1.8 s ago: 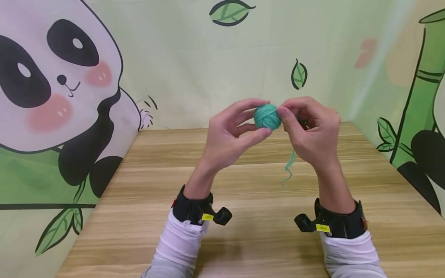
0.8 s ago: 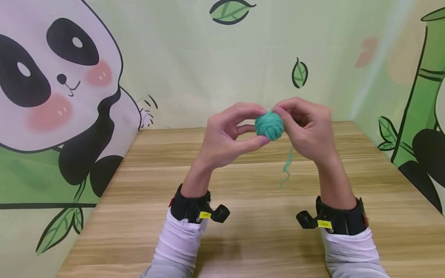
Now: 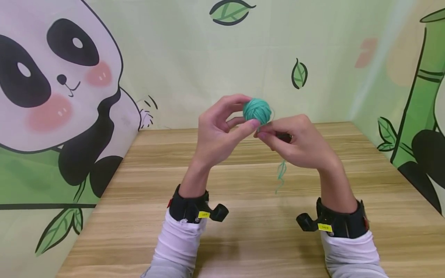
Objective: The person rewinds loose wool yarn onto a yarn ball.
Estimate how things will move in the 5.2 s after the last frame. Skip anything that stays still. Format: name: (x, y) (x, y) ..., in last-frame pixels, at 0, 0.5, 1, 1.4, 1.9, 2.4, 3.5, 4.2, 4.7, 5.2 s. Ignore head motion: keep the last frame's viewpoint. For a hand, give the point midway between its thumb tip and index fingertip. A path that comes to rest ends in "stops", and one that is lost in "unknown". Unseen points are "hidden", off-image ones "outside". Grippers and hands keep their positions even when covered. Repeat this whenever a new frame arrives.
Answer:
teal yarn ball with loose strand: (257, 112) (260, 116) (267, 129) (273, 143) (273, 140) (269, 131) (260, 113) (261, 115) (267, 129) (272, 142)
left hand: (248, 115) (253, 120) (259, 130) (263, 142) (261, 140) (256, 132) (250, 117) (253, 120) (259, 131) (262, 142)
right hand: (256, 140) (260, 138) (274, 124) (272, 122) (268, 123) (266, 124) (256, 140) (265, 130) (267, 126) (271, 125)

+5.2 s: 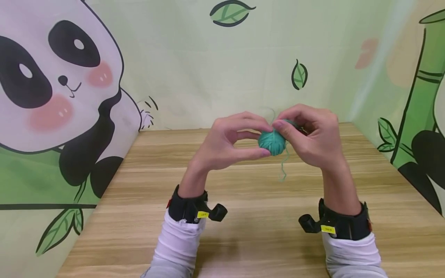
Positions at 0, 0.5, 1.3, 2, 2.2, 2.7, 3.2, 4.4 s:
teal yarn ball with loose strand: (272, 142) (273, 142) (268, 130) (263, 121) (262, 118) (258, 111) (257, 111) (262, 119)
left hand: (261, 142) (261, 143) (255, 133) (251, 125) (249, 122) (247, 116) (248, 116) (254, 125)
right hand: (270, 126) (270, 124) (266, 124) (263, 135) (260, 138) (254, 142) (256, 144) (266, 128)

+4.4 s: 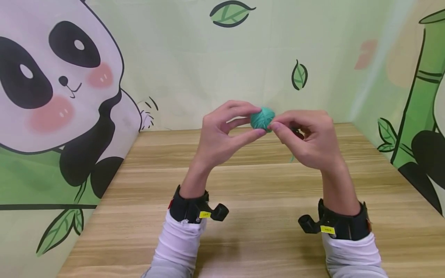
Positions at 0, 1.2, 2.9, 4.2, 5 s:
teal yarn ball with loose strand: (262, 119) (273, 144) (260, 116) (260, 113) (267, 127)
left hand: (254, 125) (260, 145) (249, 121) (251, 119) (257, 130)
right hand: (266, 128) (269, 123) (257, 138) (257, 139) (270, 125)

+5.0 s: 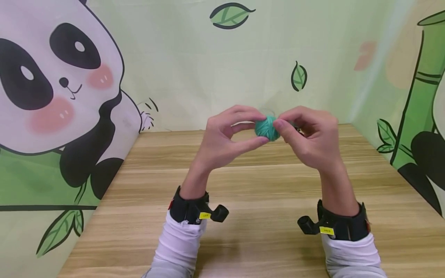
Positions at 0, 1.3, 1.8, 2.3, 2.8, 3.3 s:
teal yarn ball with loose strand: (267, 128) (268, 134) (261, 120) (260, 116) (260, 128) (260, 154)
left hand: (257, 131) (255, 136) (249, 124) (250, 121) (253, 130) (253, 152)
right hand: (270, 126) (267, 125) (272, 112) (258, 118) (256, 132) (255, 153)

